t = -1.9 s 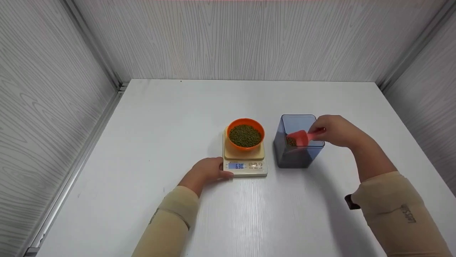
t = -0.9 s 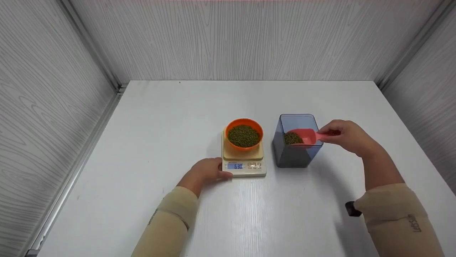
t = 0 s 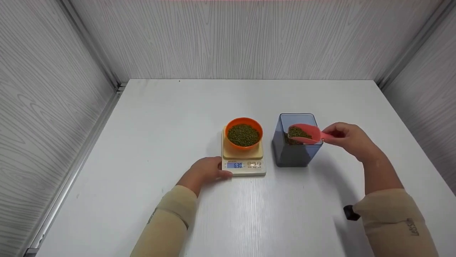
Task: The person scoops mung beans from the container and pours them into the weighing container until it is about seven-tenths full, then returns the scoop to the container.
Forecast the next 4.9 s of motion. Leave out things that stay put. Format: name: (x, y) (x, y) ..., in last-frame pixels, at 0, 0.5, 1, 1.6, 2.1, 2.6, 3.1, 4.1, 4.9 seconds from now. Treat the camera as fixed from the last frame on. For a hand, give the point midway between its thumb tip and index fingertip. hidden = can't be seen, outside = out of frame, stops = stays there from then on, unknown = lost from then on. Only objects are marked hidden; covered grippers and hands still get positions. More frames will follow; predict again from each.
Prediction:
red plastic scoop: (310, 133) (309, 130) (286, 123) (273, 125) (265, 124) (260, 122) (261, 122) (305, 112) (297, 132)
right hand: (319, 133) (318, 128) (297, 121) (282, 121) (273, 120) (268, 119) (269, 117) (318, 108) (306, 125)

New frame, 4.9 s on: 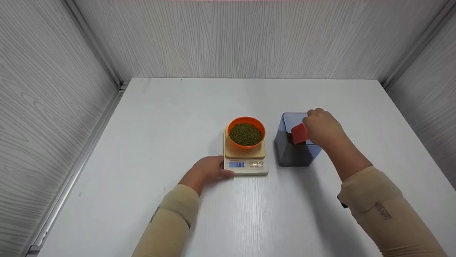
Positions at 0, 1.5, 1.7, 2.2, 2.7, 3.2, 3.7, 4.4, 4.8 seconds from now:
red plastic scoop: (300, 132) (298, 132) (300, 133) (304, 133) (308, 132) (313, 131) (312, 128) (283, 123) (273, 125)
right hand: (309, 125) (304, 127) (307, 128) (314, 129) (317, 130) (323, 130) (322, 127) (294, 120) (284, 121)

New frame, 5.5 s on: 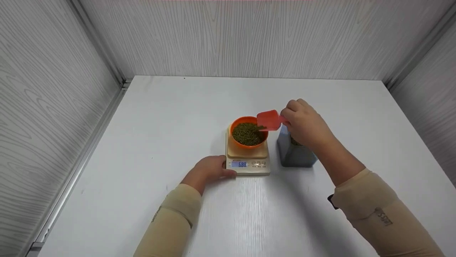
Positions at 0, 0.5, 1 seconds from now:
red plastic scoop: (271, 120) (276, 116) (312, 115)
right hand: (280, 116) (288, 114) (324, 113)

